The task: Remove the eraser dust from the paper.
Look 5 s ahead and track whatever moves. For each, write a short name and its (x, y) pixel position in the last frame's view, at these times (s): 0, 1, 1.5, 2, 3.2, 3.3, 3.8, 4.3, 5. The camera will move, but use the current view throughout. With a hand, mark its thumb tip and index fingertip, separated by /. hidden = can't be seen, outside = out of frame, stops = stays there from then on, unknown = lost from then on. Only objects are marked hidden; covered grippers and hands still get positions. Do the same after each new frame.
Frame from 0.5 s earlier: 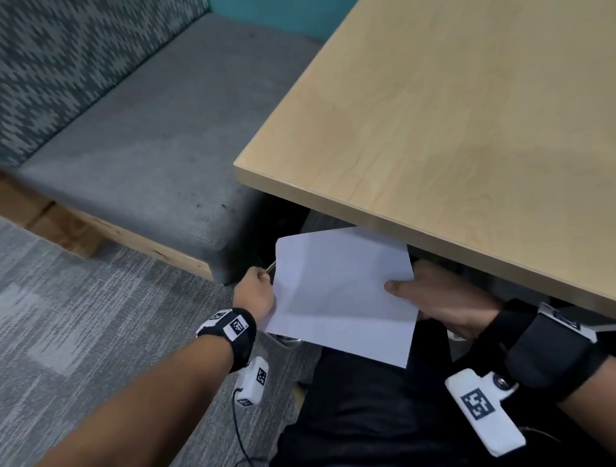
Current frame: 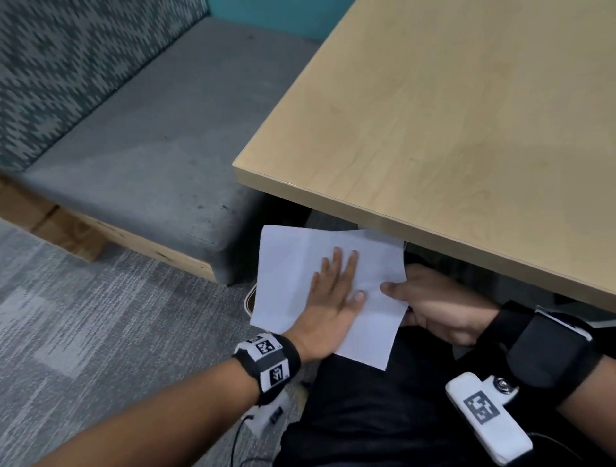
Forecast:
white sheet of paper: (327, 292) (349, 292) (361, 298) (342, 298) (230, 323) (215, 334) (317, 294) outside outside
left hand: (363, 292)/(356, 254) (344, 274)/(325, 237) (293, 279)/(278, 278) (270, 266)/(269, 281) (189, 340)/(200, 320) (171, 350)/(179, 331) (219, 270)/(211, 216) (536, 110)/(557, 93) (532, 161)/(531, 132)
right hand: (380, 286)/(360, 282) (382, 277)/(377, 282) (398, 278)/(381, 273) (405, 281)/(391, 278) (283, 278)/(284, 284) (265, 279)/(278, 290) (424, 243)/(410, 262) outside outside

